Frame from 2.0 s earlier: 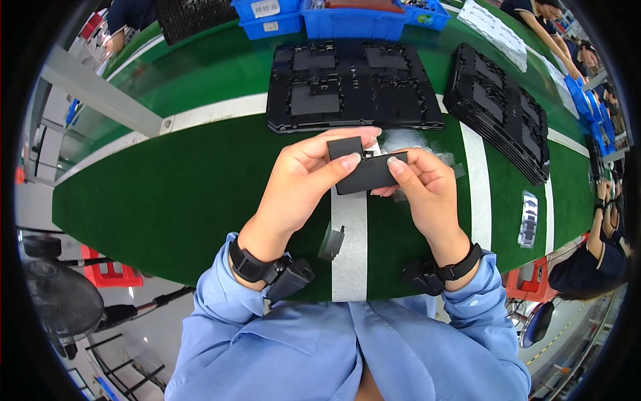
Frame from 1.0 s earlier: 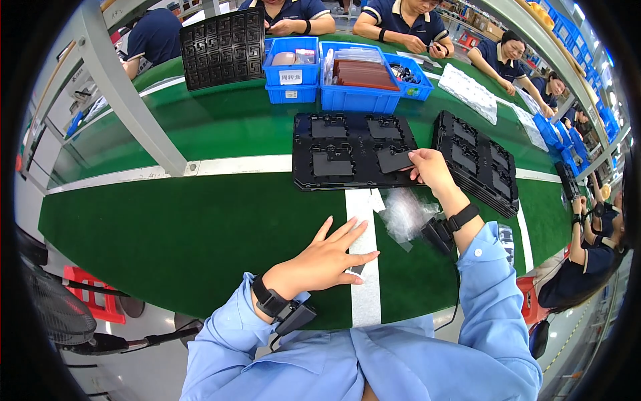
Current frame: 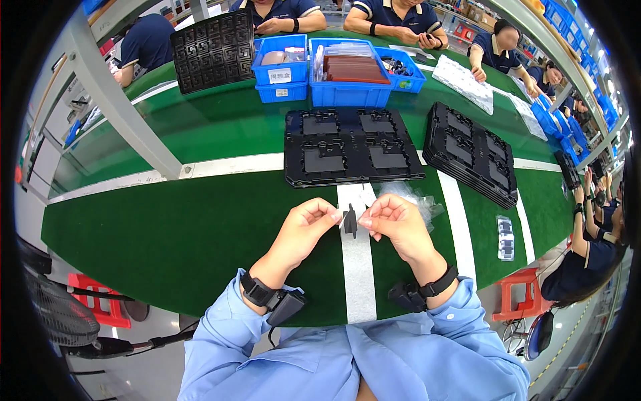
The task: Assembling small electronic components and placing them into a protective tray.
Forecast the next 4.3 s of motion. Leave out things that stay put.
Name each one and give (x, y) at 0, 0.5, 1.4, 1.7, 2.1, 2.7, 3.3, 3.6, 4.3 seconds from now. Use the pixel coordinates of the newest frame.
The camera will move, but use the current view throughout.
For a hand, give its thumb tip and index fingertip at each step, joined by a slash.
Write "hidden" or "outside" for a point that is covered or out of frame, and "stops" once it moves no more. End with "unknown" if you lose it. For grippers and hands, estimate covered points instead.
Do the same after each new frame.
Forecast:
black L-shaped battery: (376, 124) (376, 124) (376, 124) (376, 124) (376, 124) (373, 121) (382, 189) (371, 221) (368, 224)
small black adhesive piece: (350, 222) (351, 233) (355, 251) (355, 254) (355, 258) stops
clear backing film: (361, 220) (352, 223) (441, 216) (436, 207) (428, 202) hidden hidden hidden hidden
left hand: (337, 213)/(338, 216) (345, 227)/(342, 228) (345, 244)/(339, 214) (347, 247)/(341, 207) (349, 249)/(343, 206) (348, 253)/(346, 211) (348, 254)/(348, 215) (336, 209)/(345, 190) (337, 191)/(378, 196)
right hand: (366, 219)/(373, 215) (353, 224)/(359, 220) (448, 210)/(448, 210) (446, 203)/(448, 205) (440, 201)/(454, 202) (394, 134)/(384, 119) (402, 190)/(405, 195) (393, 215)/(383, 218) (388, 218)/(377, 218)

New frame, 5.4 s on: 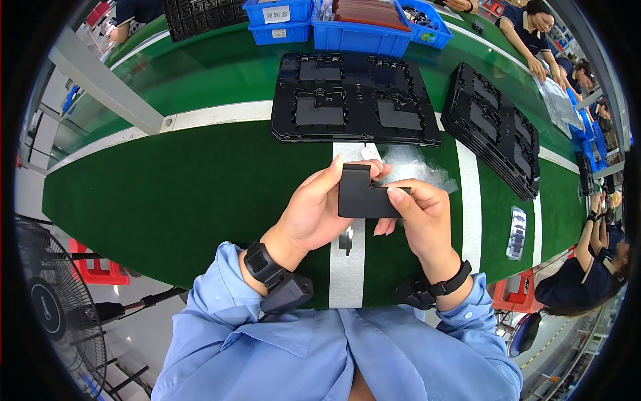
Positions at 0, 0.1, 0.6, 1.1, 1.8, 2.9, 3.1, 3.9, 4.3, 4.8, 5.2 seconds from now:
black L-shaped battery: (365, 196) (370, 195) (372, 201) (387, 217) (366, 244) (368, 242) (369, 243) (368, 243) (369, 243) stops
left hand: (330, 151)/(381, 166) (334, 147)/(384, 161) (366, 189)/(354, 196) (349, 209)/(339, 159) (331, 239)/(337, 181) unknown
right hand: (392, 191)/(380, 191) (399, 188)/(386, 190) (414, 190)/(391, 189) (427, 246)/(393, 183) (385, 287)/(373, 251) (384, 288)/(374, 248) (385, 287)/(375, 248) (385, 288)/(374, 248) (384, 289)/(375, 248) (383, 288)/(373, 246) (381, 284)/(374, 245)

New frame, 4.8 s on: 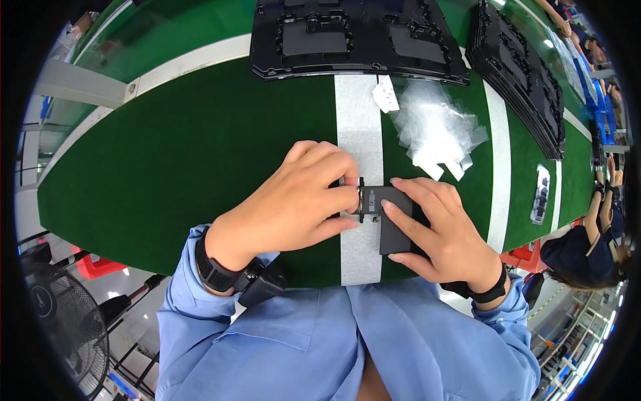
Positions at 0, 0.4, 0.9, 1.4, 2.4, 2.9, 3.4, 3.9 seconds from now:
black L-shaped battery: (393, 212) (392, 209) (532, 178) (541, 139) (498, 87) (547, 72) (579, 165) (511, 38)
small black adhesive piece: (361, 199) (364, 199) (546, 127) hidden hidden hidden hidden hidden
left hand: (338, 234)/(346, 207) (348, 210)/(345, 200) (408, 144)/(406, 132) (586, 49)/(542, 98) unknown
right hand: (403, 257)/(394, 208) (401, 252)/(394, 206) (570, 197)/(525, 156) (575, 143)/(488, 70) (517, 38)/(425, 27) (562, 71)/(527, 17) (569, 91)/(527, 47) (565, 70)/(568, 65)

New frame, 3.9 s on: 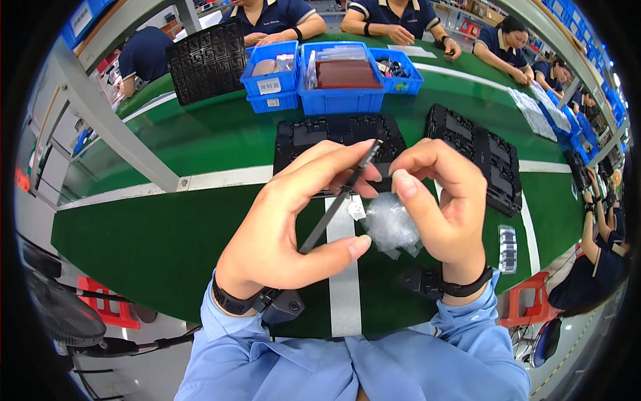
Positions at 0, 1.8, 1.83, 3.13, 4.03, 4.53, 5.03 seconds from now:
black L-shaped battery: (343, 194) (373, 189) (373, 189) (344, 187) (382, 198) (355, 212) (373, 208)
small black adhesive piece: (375, 148) (383, 141) (382, 141) (340, 137) hidden hidden hidden
left hand: (359, 244)/(379, 147) (379, 221)/(365, 127) (379, 221)/(365, 127) (355, 237)/(363, 131) (383, 236)/(369, 106) (311, 145)/(396, 160) (303, 189)/(331, 109)
right hand: (397, 180)/(405, 174) (390, 196)/(401, 190) (392, 196)/(403, 189) (420, 157)/(423, 166) (393, 184)/(382, 180) (362, 205)/(351, 182) (375, 183)/(347, 190)

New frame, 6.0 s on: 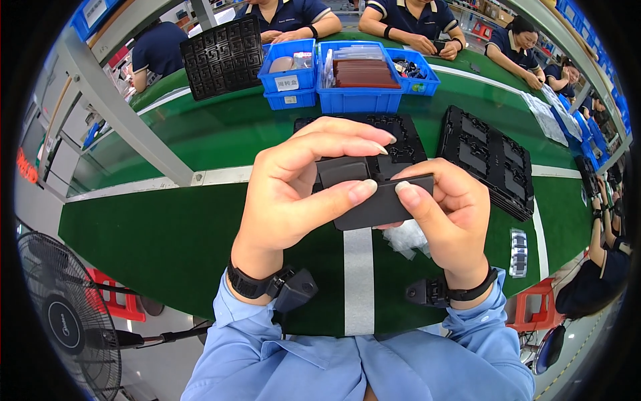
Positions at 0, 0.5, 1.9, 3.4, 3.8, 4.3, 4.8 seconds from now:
black L-shaped battery: (373, 198) (375, 177) (513, 151) stops
black plastic battery tray: (386, 145) (386, 145) (357, 153) (467, 170) (484, 155) (490, 155) (490, 155)
left hand: (363, 200)/(376, 152) (377, 170)/(392, 121) (325, 189)/(300, 162) (392, 171)/(397, 144) (445, 146)/(435, 133) (438, 132)/(425, 130) (426, 130)/(427, 128)
right hand: (404, 192)/(393, 181) (407, 172)/(398, 163) (414, 172)/(424, 163) (516, 198)/(513, 185) (512, 183)/(519, 182) (528, 188)/(530, 184) (512, 252)/(514, 226)

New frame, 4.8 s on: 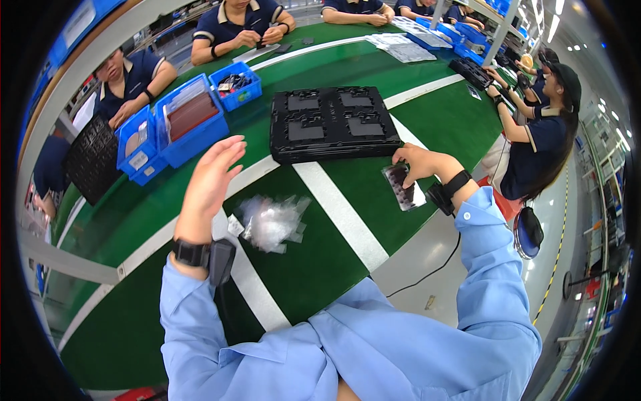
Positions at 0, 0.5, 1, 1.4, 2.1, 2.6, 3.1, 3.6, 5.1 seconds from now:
black plastic battery tray: (332, 117) (332, 117) (332, 117) (332, 117) (323, 118) (367, 90) (389, 67) (374, 80) (374, 80)
stack of black plastic trays: (335, 147) (335, 147) (335, 147) (335, 147) (324, 150) (363, 113) (385, 84) (377, 92) (377, 92)
clear sheet of black stickers: (403, 186) (410, 179) (422, 131) (356, 111) (339, 117) (376, 93) (396, 68) (369, 74) (369, 74)
left hand: (233, 145)/(242, 138) (134, 297)/(140, 286) (162, 288)/(167, 283) (156, 289)/(160, 283) (155, 285)/(161, 280) (156, 283)/(161, 277) (147, 300)/(149, 292) (155, 282)/(159, 277) (210, 206)/(215, 203)
right hand: (407, 186)/(397, 162) (411, 179)/(410, 162) (422, 124)/(420, 117) (354, 104)/(352, 100) (354, 161)/(377, 119) (386, 128)/(414, 105) (405, 102)/(432, 89) (379, 109)/(387, 89) outside/(300, 386)

